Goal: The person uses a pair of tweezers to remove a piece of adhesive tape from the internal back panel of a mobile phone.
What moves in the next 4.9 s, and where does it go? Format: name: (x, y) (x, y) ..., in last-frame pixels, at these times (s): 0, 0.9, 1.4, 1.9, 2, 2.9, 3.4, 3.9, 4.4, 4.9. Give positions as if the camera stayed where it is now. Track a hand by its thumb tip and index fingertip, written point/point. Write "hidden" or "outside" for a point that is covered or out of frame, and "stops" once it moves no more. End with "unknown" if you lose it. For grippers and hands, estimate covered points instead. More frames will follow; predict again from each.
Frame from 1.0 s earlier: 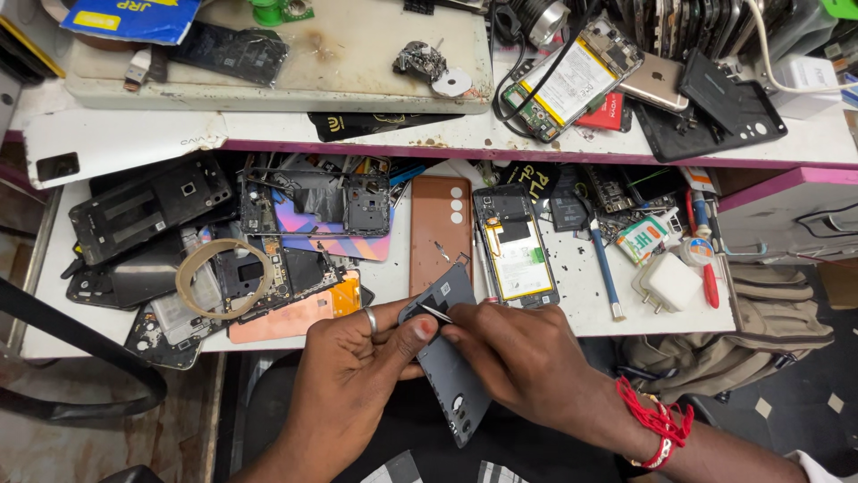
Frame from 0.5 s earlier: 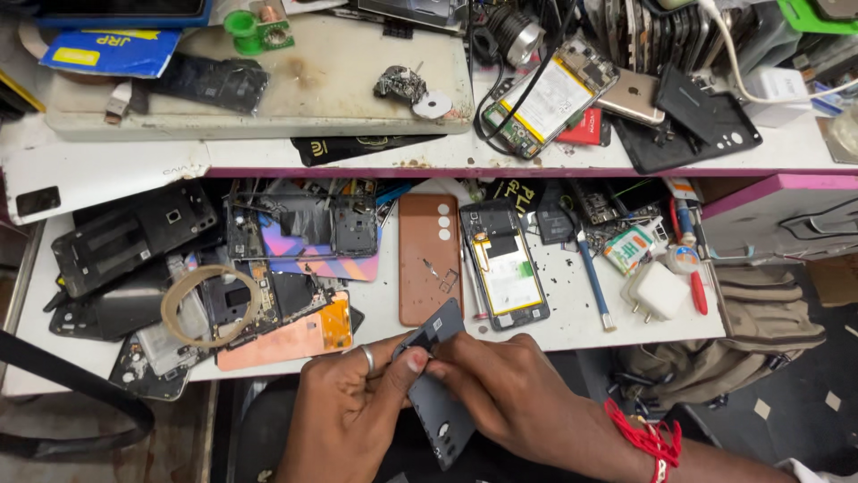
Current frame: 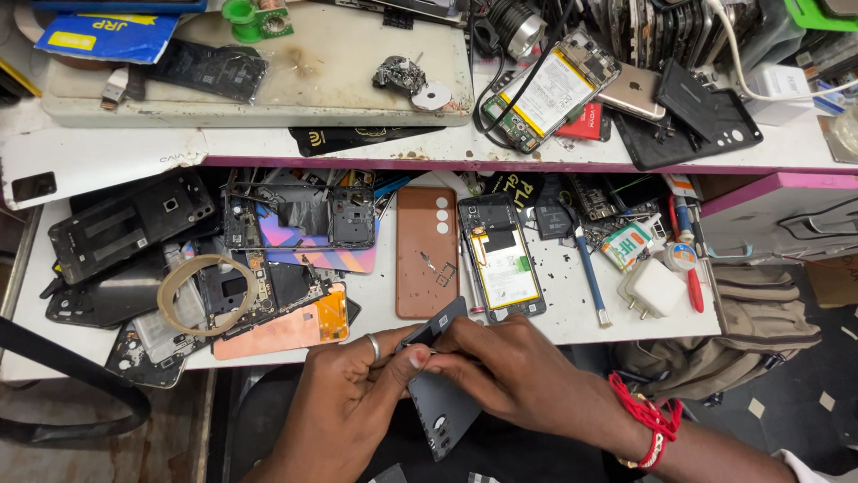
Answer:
gray phone back panel: (440, 381) (445, 368) (468, 370) (454, 373) (450, 362) (429, 379) (426, 386) (435, 386) (444, 377) (444, 365)
metal tweezers: hidden (473, 304) (483, 305) (477, 308) (480, 302) (460, 328) (452, 341) (457, 339) (458, 324) (469, 304)
left hand: (417, 352)/(432, 330) (383, 315)/(389, 314) (385, 317)/(391, 326) (375, 306)/(385, 331) (381, 312)/(387, 320) (371, 328)/(388, 339) (367, 332)/(375, 347) (370, 334)/(384, 348) (376, 329)/(393, 346) (396, 329)/(413, 322)
right hand: (437, 368)/(457, 360) (444, 331)/(473, 352) (454, 322)/(488, 351) (452, 332)/(455, 348) (451, 318)/(467, 341) (443, 354)/(455, 362) (437, 366)/(466, 371) (440, 360)/(451, 365) (442, 341)/(441, 352) (447, 323)/(443, 333)

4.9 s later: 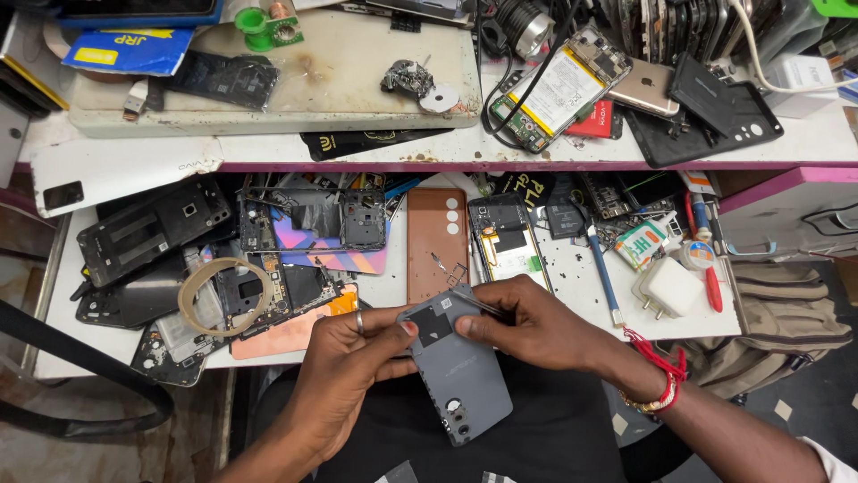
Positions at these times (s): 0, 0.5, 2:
metal tweezers: (480, 305) (423, 306) hidden
left hand: (408, 329)/(425, 323) (405, 319)/(419, 309) (406, 319)/(418, 305)
right hand: (458, 324)/(455, 334) (457, 336)/(432, 305) (472, 357)/(420, 307)

